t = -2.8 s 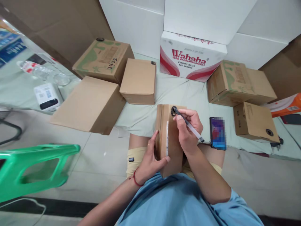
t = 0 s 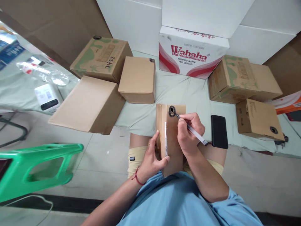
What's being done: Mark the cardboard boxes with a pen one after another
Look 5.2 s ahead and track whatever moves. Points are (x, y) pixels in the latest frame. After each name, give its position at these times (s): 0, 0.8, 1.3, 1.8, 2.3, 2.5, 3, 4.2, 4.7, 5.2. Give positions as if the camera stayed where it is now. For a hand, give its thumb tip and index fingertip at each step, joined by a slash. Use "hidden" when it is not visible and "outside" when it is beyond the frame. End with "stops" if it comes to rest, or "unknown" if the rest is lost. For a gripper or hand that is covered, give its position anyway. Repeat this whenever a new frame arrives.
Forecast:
long taped cardboard box: (170, 139) (171, 139) (172, 143) (179, 141) (177, 141) (180, 141) (180, 162) (127, 112) (123, 119) (123, 119)
black and white pen: (192, 129) hidden (197, 129) (204, 124) stops
black smartphone: (219, 131) (219, 131) (219, 131) (220, 126) (219, 134) (216, 133) (197, 131) (218, 128) stops
left hand: (168, 156)/(158, 131) (169, 157)/(158, 131) (166, 152)/(162, 132) (174, 148)/(169, 131) (172, 148)/(168, 131) (176, 150)/(170, 132) (179, 155)/(171, 132) (137, 128)/(119, 114) (167, 148)/(171, 144) (164, 149)/(166, 147)
right hand: (182, 119)/(179, 120) (188, 121)/(185, 119) (198, 128)/(196, 121) (209, 133)/(224, 133) (211, 138)/(222, 135) (204, 138)/(216, 132) (179, 139)/(198, 128) (207, 130)/(221, 128) unknown

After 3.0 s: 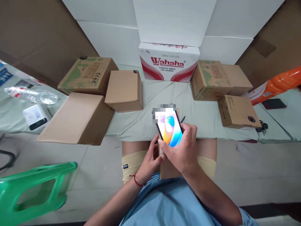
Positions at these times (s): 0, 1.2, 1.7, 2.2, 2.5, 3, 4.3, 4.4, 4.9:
long taped cardboard box: (168, 160) (115, 121) (111, 127) stops
black smartphone: (168, 127) (203, 124) stops
small flat brown box with black ring mark: (238, 112) (238, 112) (238, 112) (238, 113) (238, 117) hidden (166, 136) (167, 137) (180, 151)
left hand: (165, 153)/(159, 134) (126, 134)/(107, 124) (154, 148)/(158, 144) (153, 150)/(156, 149) (158, 150)/(160, 148) (167, 149)/(169, 147) (163, 159)/(162, 147) unknown
right hand: (163, 138)/(178, 126) (195, 128)/(208, 124) unknown

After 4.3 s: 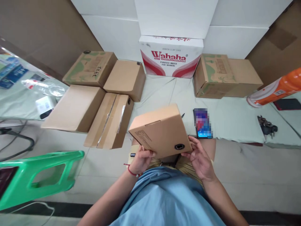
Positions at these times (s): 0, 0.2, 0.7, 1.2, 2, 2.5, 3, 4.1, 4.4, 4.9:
black and white pen: (183, 116) (183, 116) (183, 116) (183, 116) (183, 116) (183, 116) (183, 116) (184, 138) (185, 146) (181, 149)
small flat brown box with black ring mark: (161, 132) (162, 133) (173, 147) (193, 134) (173, 134) (162, 127) (150, 133) (157, 128) stops
right hand: (191, 150)/(189, 137) (192, 154)/(190, 140) (190, 164)/(199, 143) (210, 155)/(203, 154) (195, 159)/(204, 137) (187, 142)/(184, 136) (183, 126)/(179, 122) (175, 134)/(176, 132) (173, 140)/(172, 142) (170, 141)/(169, 142)

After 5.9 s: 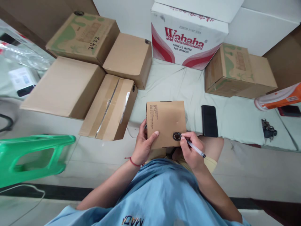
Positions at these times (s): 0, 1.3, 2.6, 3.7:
black and white pen: (194, 147) (195, 152) (193, 117) (193, 117)
black smartphone: (210, 121) (210, 121) (210, 122) (181, 142)
left hand: (158, 130)/(149, 118) (158, 130)/(148, 119) (150, 124)/(143, 119) (147, 135)/(153, 135)
right hand: (183, 137)/(181, 138) (186, 142)/(184, 143) (202, 131)/(216, 127) (174, 154)/(190, 136)

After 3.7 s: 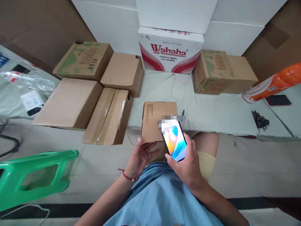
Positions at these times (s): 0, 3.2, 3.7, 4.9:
black smartphone: (174, 139) (211, 120) stops
small flat brown box with black ring mark: (158, 121) (155, 76) stops
green-printed coconut cardboard box: (213, 72) (172, 120) (153, 114) (174, 122)
left hand: (143, 136)/(150, 137) (149, 106)/(150, 109) (130, 137)/(141, 128) (146, 141)/(148, 134)
right hand: (169, 152)/(183, 133) (194, 153)/(200, 122) (167, 141)/(174, 122) (192, 137)/(191, 131)

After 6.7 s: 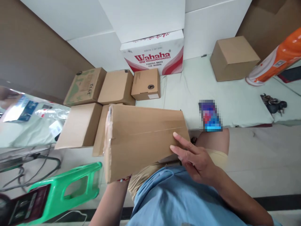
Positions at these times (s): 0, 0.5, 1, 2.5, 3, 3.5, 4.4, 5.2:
green-printed coconut cardboard box: (143, 141) (147, 153) (156, 133) (176, 144) (135, 141) (143, 129) (147, 120) (146, 119)
right hand: (183, 159)/(169, 147) (184, 146)/(184, 124) (186, 141)/(183, 120) (195, 157)/(191, 144) (172, 167)/(166, 139) (151, 168)/(133, 155) (128, 137)/(117, 126) (184, 120)/(185, 120)

